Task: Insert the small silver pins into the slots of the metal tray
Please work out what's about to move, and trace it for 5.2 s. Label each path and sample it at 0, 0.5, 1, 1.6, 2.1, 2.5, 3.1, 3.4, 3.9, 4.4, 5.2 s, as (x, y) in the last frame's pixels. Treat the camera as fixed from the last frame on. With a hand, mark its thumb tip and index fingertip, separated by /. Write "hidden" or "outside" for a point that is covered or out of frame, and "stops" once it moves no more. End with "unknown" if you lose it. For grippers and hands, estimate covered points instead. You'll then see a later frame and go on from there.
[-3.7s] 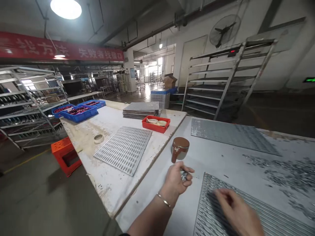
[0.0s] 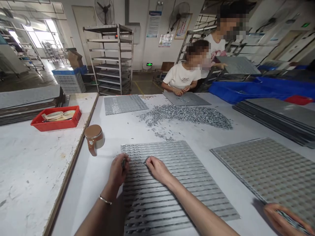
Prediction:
handful of small silver pins: (124, 163) (124, 165) (136, 176) (135, 175) (137, 177) (122, 166) (127, 169) (133, 175) (132, 172) (123, 165) (135, 178)
left hand: (128, 154)/(128, 159) (125, 154)/(128, 157) (136, 159)/(142, 162) (141, 166)/(140, 171) (146, 168)/(143, 175) (127, 156)/(126, 155) (129, 156)/(134, 160) (136, 159)/(142, 169) (136, 161)/(137, 164) (125, 156)/(126, 153) (143, 168)/(139, 176)
right hand: (147, 162)/(147, 167) (144, 164)/(142, 163) (141, 172)/(137, 175) (143, 166)/(141, 168) (144, 167)/(143, 166) (144, 168)/(144, 167) (143, 166)/(143, 166) (138, 171)/(133, 173) (146, 162)/(145, 166) (147, 171)/(147, 175) (144, 172)/(141, 171)

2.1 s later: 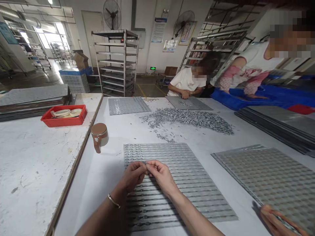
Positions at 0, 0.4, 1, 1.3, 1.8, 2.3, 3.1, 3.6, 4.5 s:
handful of small silver pins: (140, 173) (125, 163) (130, 166) (136, 171) (135, 169) (126, 161) (138, 174) (135, 170) hidden
left hand: (148, 165)/(145, 172) (131, 153)/(129, 152) (133, 154)/(136, 158) (139, 156)/(144, 166) (139, 158)/(139, 161) (129, 153)/(129, 151) (146, 164)/(142, 173) (141, 161)/(140, 164) unknown
right hand: (146, 164)/(146, 164) (146, 166)/(145, 166) (145, 165)/(145, 164) (141, 168)/(136, 169) (148, 159)/(147, 164) (149, 169)/(148, 173) (147, 168)/(144, 168) (147, 170)/(149, 176) (143, 171)/(145, 172)

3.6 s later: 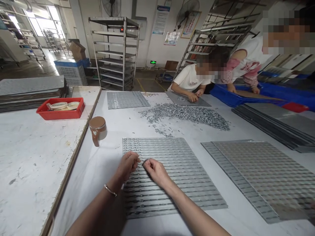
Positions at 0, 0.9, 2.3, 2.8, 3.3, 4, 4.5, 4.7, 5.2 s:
handful of small silver pins: (133, 163) hidden hidden hidden (138, 165) (126, 156) (131, 162) (134, 164) (139, 170)

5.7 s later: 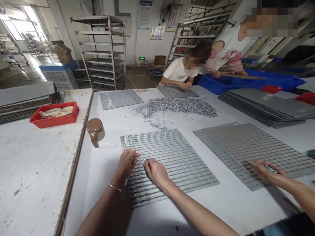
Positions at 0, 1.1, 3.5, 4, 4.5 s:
handful of small silver pins: (132, 160) (133, 161) hidden hidden (127, 151)
right hand: (147, 163)/(146, 167) (147, 168)/(146, 171) (154, 155)/(151, 154) (150, 159)/(150, 160) (150, 164)/(150, 166)

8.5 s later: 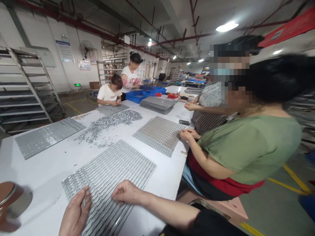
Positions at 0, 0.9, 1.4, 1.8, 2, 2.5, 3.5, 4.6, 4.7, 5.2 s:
handful of small silver pins: (83, 205) (91, 205) (98, 210) (93, 206) (95, 207) (97, 208) (96, 206) (98, 206) (93, 207) (97, 207)
left hand: (89, 188)/(89, 186) (94, 190)/(94, 193) (105, 196)/(104, 199) (95, 189)/(93, 193) (96, 189)/(94, 196) (102, 194)/(101, 194) (100, 190)/(101, 194) (103, 192)/(101, 192) (100, 193)/(95, 193) (99, 187)/(101, 193)
right hand: (112, 200)/(113, 199) (115, 212)/(113, 216) (104, 197)/(108, 198) (115, 213)/(116, 219) (117, 214)/(116, 221) (110, 201)/(112, 201) (120, 219)/(121, 222) (110, 190)/(113, 195) (112, 202)/(119, 207) (120, 223)/(124, 228)

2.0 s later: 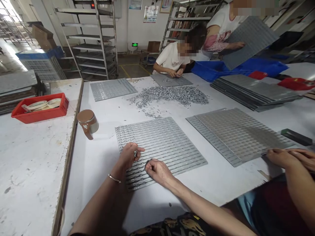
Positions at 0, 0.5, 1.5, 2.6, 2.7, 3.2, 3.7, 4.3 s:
handful of small silver pins: (135, 154) (138, 156) (137, 154) (138, 155) (134, 153) (138, 155) (142, 160) (139, 157)
left hand: (140, 143)/(136, 147) (146, 149)/(142, 149) (144, 146)/(142, 149) (144, 148)/(142, 147) (141, 147)/(137, 145) (143, 143)/(142, 148) (151, 155)/(147, 154) (148, 150)/(146, 151)
right hand: (148, 168)/(147, 172) (148, 157)/(149, 158) (149, 173)/(150, 175) (152, 150)/(153, 155) (151, 160)/(155, 166) (150, 176)/(152, 180) (151, 154)/(152, 158) (151, 180)/(155, 185)

